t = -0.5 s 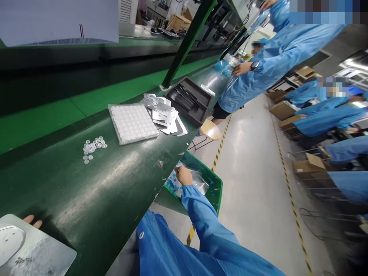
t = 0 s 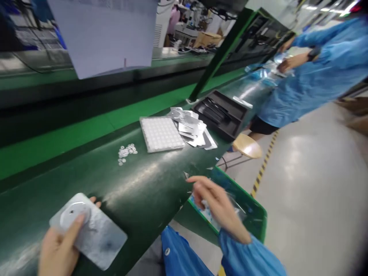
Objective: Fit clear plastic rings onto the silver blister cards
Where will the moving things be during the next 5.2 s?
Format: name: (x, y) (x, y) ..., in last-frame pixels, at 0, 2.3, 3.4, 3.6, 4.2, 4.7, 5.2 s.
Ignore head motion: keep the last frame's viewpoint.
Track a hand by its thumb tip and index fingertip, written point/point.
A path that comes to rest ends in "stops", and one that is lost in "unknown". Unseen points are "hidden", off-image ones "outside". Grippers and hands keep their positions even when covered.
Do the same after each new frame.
silver card with round recess: (89, 232) outside stops
silver card with round recess: hidden outside (71, 243) (75, 243) (66, 245) (67, 245) (78, 243)
left hand: (90, 210)/(91, 201) outside (69, 214)/(79, 216) (64, 216)/(78, 215) (54, 213)/(77, 203) (57, 212)/(77, 202) (57, 218)/(63, 196)
right hand: (192, 185)/(181, 185) (60, 234)/(63, 210) (78, 214)/(64, 216) (76, 214)/(69, 217) (138, 181)/(140, 182) (141, 173)/(137, 170) (117, 167)/(123, 167)

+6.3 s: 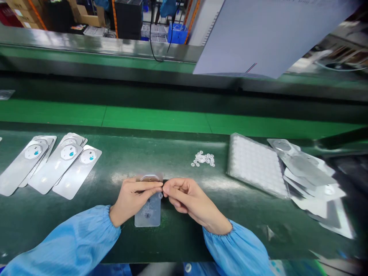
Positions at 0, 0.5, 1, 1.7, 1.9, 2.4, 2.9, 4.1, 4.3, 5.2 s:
silver card with round recess: (148, 201) (146, 192) (155, 196) (156, 195) (157, 196) (153, 201) (151, 197) (146, 195) (140, 191) (118, 99)
silver card with round recess: (55, 167) (55, 167) (55, 167) (55, 167) (55, 167) (55, 167) (55, 167) (55, 167) (55, 167) (115, 186)
left hand: (161, 189)/(164, 186) (158, 176)/(161, 172) (163, 177)/(162, 171) (162, 177)/(162, 171) (160, 178)/(162, 172) (169, 203)/(172, 193) (167, 201)/(172, 190) (160, 179)/(158, 173) (152, 174)/(143, 153) (120, 167)/(122, 158)
right hand: (162, 190)/(165, 198) (176, 262)/(166, 260) outside outside outside (168, 197)/(169, 206) (166, 198)/(168, 201) (164, 189)/(161, 194) (148, 183)/(154, 192) (116, 192)/(127, 203)

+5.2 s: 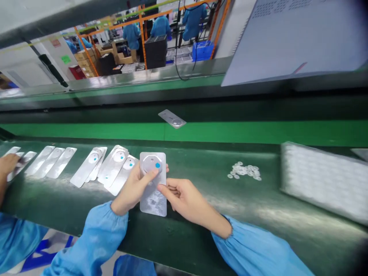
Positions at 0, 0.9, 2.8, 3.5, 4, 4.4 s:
silver card with round recess: (153, 184) (178, 206) (201, 224) (212, 237) outside outside
left hand: (158, 167)/(158, 161) (189, 189)/(188, 193) (197, 190)/(188, 175) (219, 208)/(224, 210) (211, 193)/(205, 200) (286, 238)/(301, 248)
right hand: (155, 187)/(163, 200) (193, 193)/(183, 184) (241, 240)/(228, 237) (231, 240)/(252, 271) outside unknown

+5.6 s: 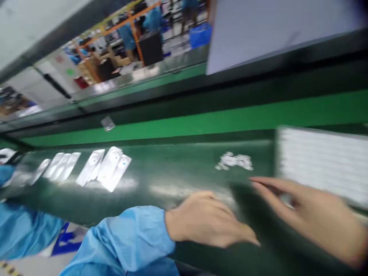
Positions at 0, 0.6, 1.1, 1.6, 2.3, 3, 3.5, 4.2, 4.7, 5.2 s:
silver card with round recess: (109, 164) (135, 174) (167, 186) (164, 187) (163, 191) (163, 191) (161, 189) (167, 190) (167, 187) (170, 189)
right hand: (250, 186)/(245, 183) (281, 185)/(273, 182) (241, 161)/(237, 167) (187, 185)/(176, 176) (179, 182)/(173, 177) (178, 183)/(173, 182) (232, 192)/(233, 195) (226, 170)/(220, 167) (216, 268)/(209, 243) (206, 227)/(203, 234)

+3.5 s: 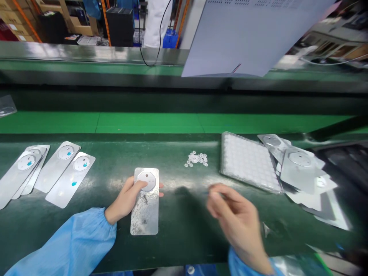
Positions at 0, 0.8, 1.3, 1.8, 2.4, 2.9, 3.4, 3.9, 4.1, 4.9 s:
silver card with round recess: (145, 202) (156, 202) (151, 194) (154, 196) (151, 200) (150, 200) (148, 200) (147, 201) (141, 200) (148, 111)
small clear plastic ring: hidden hidden hidden hidden (161, 194) (162, 188) (158, 187) hidden hidden hidden
left hand: (152, 181)/(158, 180) (153, 176)/(155, 175) (146, 174)/(154, 173) (150, 179)/(137, 158) (163, 197)/(164, 191) (163, 201)/(158, 172) (163, 199)/(146, 160) (157, 190)/(147, 162) (157, 184)/(156, 186) (89, 173)/(81, 154)
right hand: (211, 194)/(208, 195) (199, 170)/(192, 166) (190, 267)/(185, 244) (185, 232)/(181, 237) (163, 194)/(162, 202) (163, 190)/(162, 197) (159, 189)/(157, 194) (156, 188)/(168, 194) (155, 201)/(158, 206) (140, 181)/(136, 184)

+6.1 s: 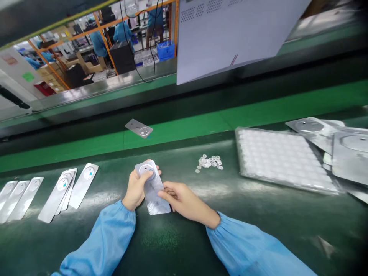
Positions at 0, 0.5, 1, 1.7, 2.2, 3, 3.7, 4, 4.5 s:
silver card with round recess: (153, 188) (155, 186) (157, 199) (161, 210) (161, 209) (162, 206) (163, 200) (165, 210) (161, 211)
left hand: (155, 171)/(151, 162) (157, 171)/(153, 162) (164, 183)/(163, 173) (164, 188)/(172, 180) (163, 188)/(171, 180) (162, 182)/(167, 174) (165, 184)/(153, 166) (170, 188)/(174, 190) (167, 187)/(173, 185)

